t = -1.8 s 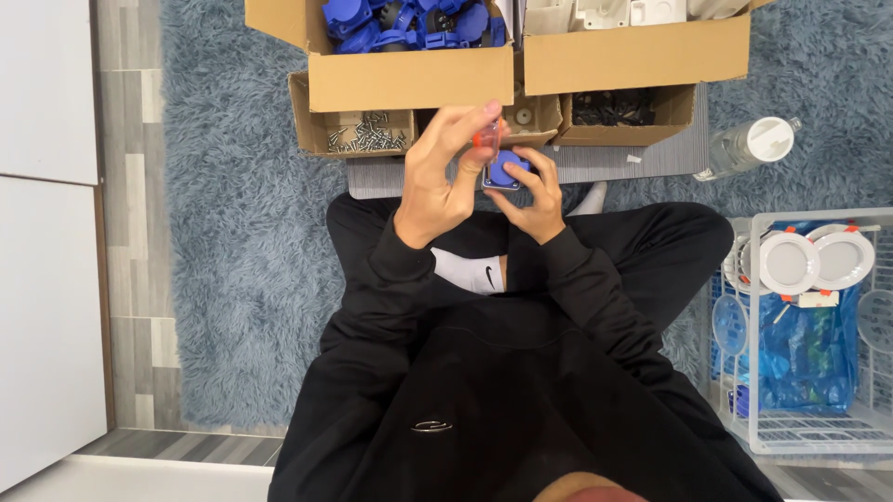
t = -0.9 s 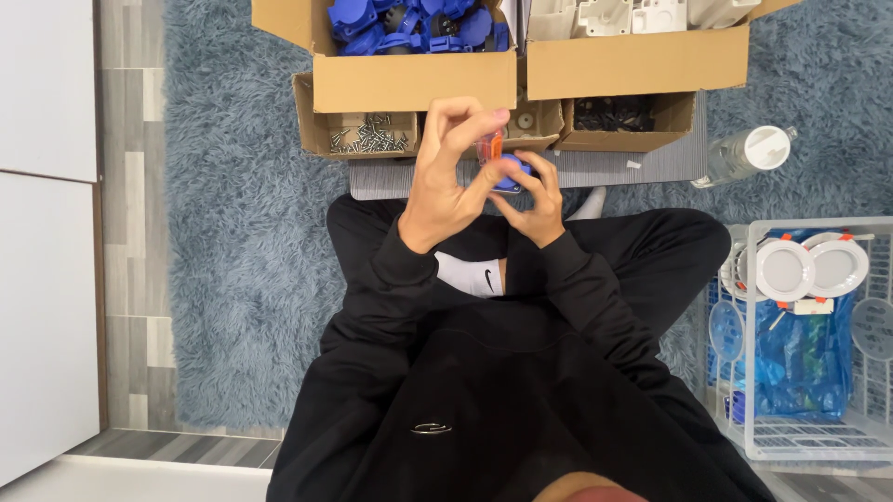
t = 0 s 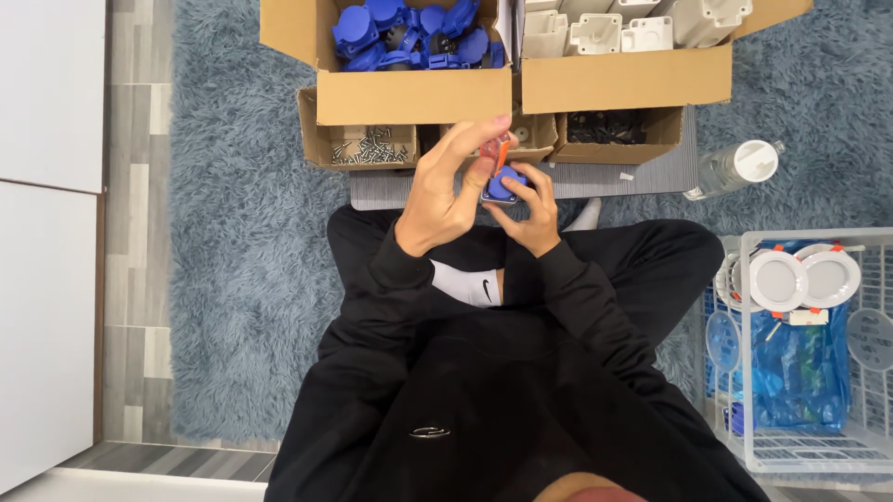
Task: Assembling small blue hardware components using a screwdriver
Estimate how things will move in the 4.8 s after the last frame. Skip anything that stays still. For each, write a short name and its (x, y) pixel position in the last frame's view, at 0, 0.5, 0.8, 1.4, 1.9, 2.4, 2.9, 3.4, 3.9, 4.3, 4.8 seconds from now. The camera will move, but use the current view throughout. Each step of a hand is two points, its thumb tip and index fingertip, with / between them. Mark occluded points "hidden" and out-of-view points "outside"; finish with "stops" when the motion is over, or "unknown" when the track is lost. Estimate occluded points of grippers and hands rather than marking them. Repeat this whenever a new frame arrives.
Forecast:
orange-handled screwdriver: (500, 155) (499, 157) (501, 159) (499, 158) (496, 159) (490, 162) (369, 171) (290, 172) (291, 181) (265, 249) (375, 244)
small silver screw: hidden hidden hidden hidden hidden hidden hidden hidden hidden (393, 183) (485, 225)
left hand: (495, 159)/(513, 116) (496, 162)/(516, 123) (496, 163)/(515, 119) (492, 161)/(514, 120) (490, 161)/(513, 123) (489, 164)/(493, 127) (388, 169)/(330, 139) (292, 175)/(236, 187) (288, 182)/(224, 197) (238, 267)/(148, 288) (362, 256)/(273, 245)
right hand: (485, 201)/(502, 177) (485, 202)/(503, 177) (486, 202)/(503, 178) (486, 202)/(503, 177) (485, 203)/(503, 179) (490, 206)/(504, 181) (490, 208)/(510, 184) (492, 209)/(512, 187) (490, 209)/(509, 186) (492, 223)/(514, 191) (498, 229)/(490, 218)

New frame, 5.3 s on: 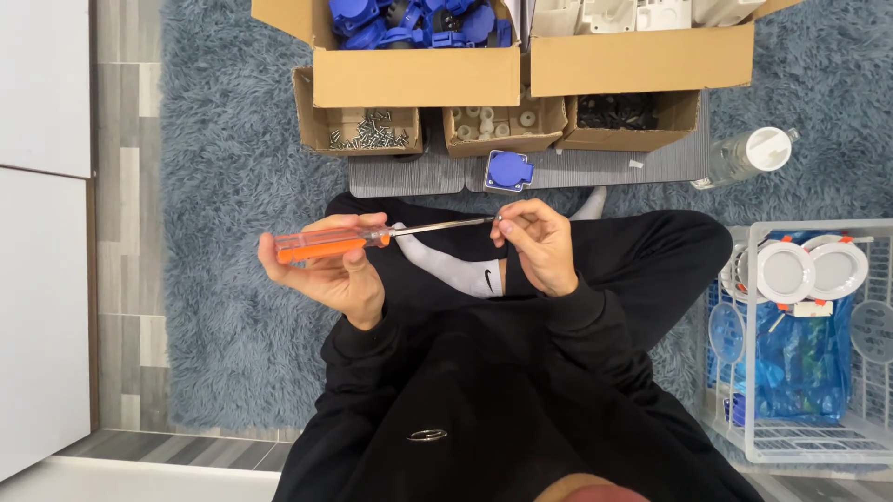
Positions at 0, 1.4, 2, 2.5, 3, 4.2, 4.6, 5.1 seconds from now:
orange-handled screwdriver: (373, 238) (374, 224) (359, 205) (371, 161) (426, 130) (487, 95) stops
small silver screw: (497, 218) (482, 222) (462, 192) (461, 168) (471, 162) (494, 154) stops
left hand: (355, 248)/(264, 236) (363, 235)/(271, 211) (346, 211)/(248, 199) (370, 162)/(275, 136) (438, 130)/(382, 96) (494, 79)/(500, 40) (472, 76)/(494, 40) (497, 84)/(505, 37)
right hand: (503, 222)/(503, 215) (492, 224)/(494, 221) (477, 187)/(479, 173) (481, 180)/(486, 179) (485, 190)/(492, 197) stops

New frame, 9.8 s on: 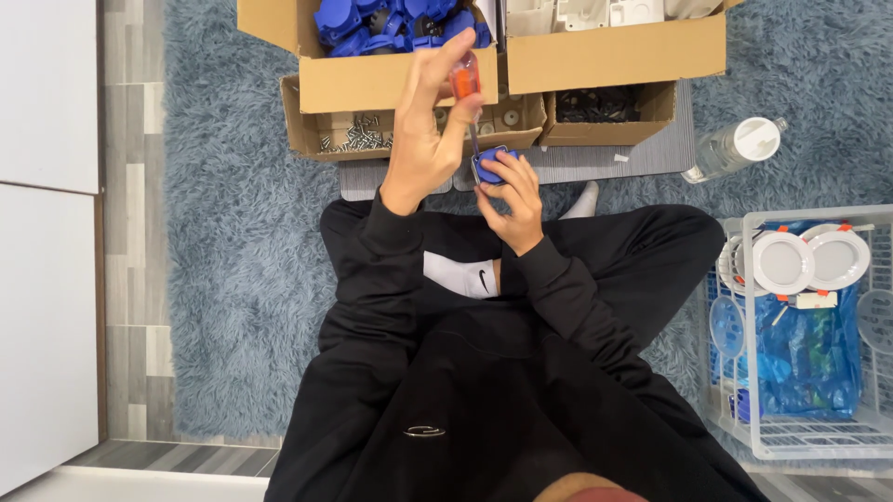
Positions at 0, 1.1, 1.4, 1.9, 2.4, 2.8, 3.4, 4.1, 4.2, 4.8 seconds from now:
orange-handled screwdriver: (469, 92) (471, 94) (463, 86) (444, 93) hidden (466, 269) (476, 273) stops
white socket box with blue cap: (494, 166) (494, 166) (493, 165) (491, 164) (489, 173) (489, 173) (489, 173) (498, 197) (496, 220) (490, 255)
left hand: (483, 98)/(472, 42) (469, 91)/(465, 38) (483, 86)/(456, 27) (469, 103)/(436, 41) (435, 271)/(442, 248) (478, 256)/(500, 248) (485, 277)/(497, 278) (477, 254)/(485, 239) (464, 240)/(478, 225) (491, 268)/(488, 223)
right hand: (477, 188)/(484, 194) (477, 188)/(485, 195) (477, 188)/(484, 194) (477, 189)/(485, 195) (468, 399)/(462, 402) (462, 405)/(448, 418) (489, 209)/(491, 186) (484, 210)/(508, 170) (484, 234)/(501, 195) (500, 258)/(505, 215)

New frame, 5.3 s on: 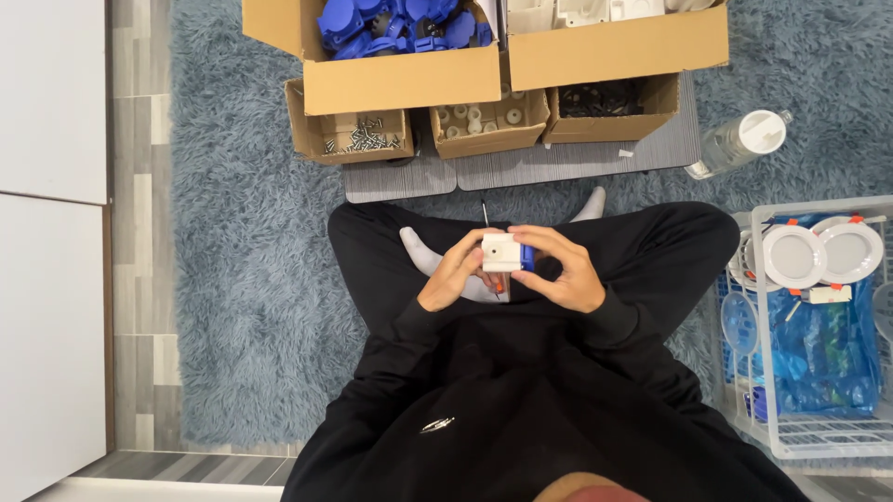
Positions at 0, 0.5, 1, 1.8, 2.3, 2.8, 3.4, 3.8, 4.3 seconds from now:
white socket box with blue cap: (507, 252) (510, 254) (500, 256) (501, 253) (511, 249) (515, 254) (889, 286) (832, 405) (783, 411)
left hand: (478, 249)/(500, 233) (508, 288)/(498, 231) (493, 253)/(499, 235) (501, 276)/(493, 223) (512, 282)/(506, 226) (506, 267)/(509, 233) (498, 260)/(500, 234) stops
right hand: (514, 273)/(514, 238) (523, 257)/(518, 233) (507, 276)/(505, 244) (506, 276)/(508, 235) (523, 259)/(524, 217) (522, 280)/(523, 231) (866, 302)/(869, 270) (812, 401)/(837, 386) (779, 405)/(778, 392)

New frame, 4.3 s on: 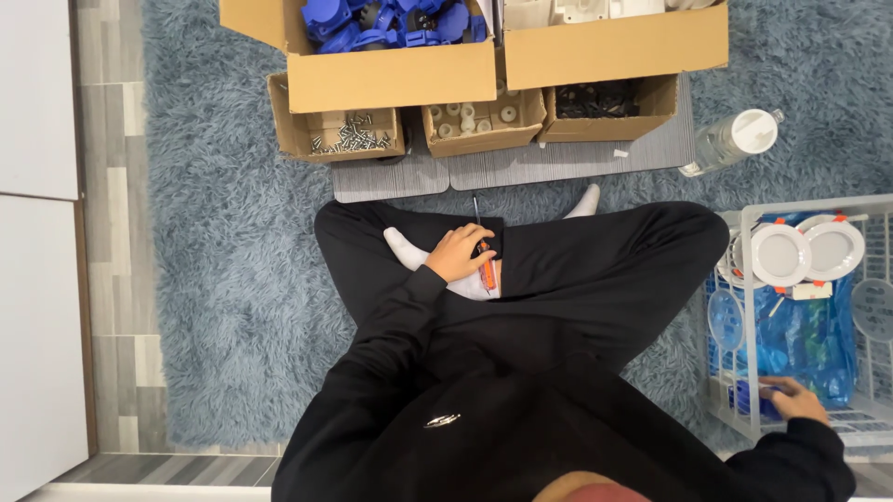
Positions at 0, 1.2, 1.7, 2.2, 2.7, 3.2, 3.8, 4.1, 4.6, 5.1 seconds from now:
white socket box with blue cap: (765, 399) (783, 381) stops
blue socket insert with black back: hidden hidden outside (443, 65) (454, 188) (484, 190) (486, 182) (487, 178) (484, 188) (483, 187)
left hand: (490, 254)/(490, 236) (434, 14)/outside outside unknown
right hand: (761, 392)/(759, 380) (649, 182)/(658, 189) (654, 182)/(663, 189) (647, 177)/(653, 175) (593, 110)/(596, 117) (566, 107)/(592, 134) (582, 84)/(593, 87) (562, 95)/(584, 110) (569, 97)/(581, 103) (562, 96)/(592, 139)

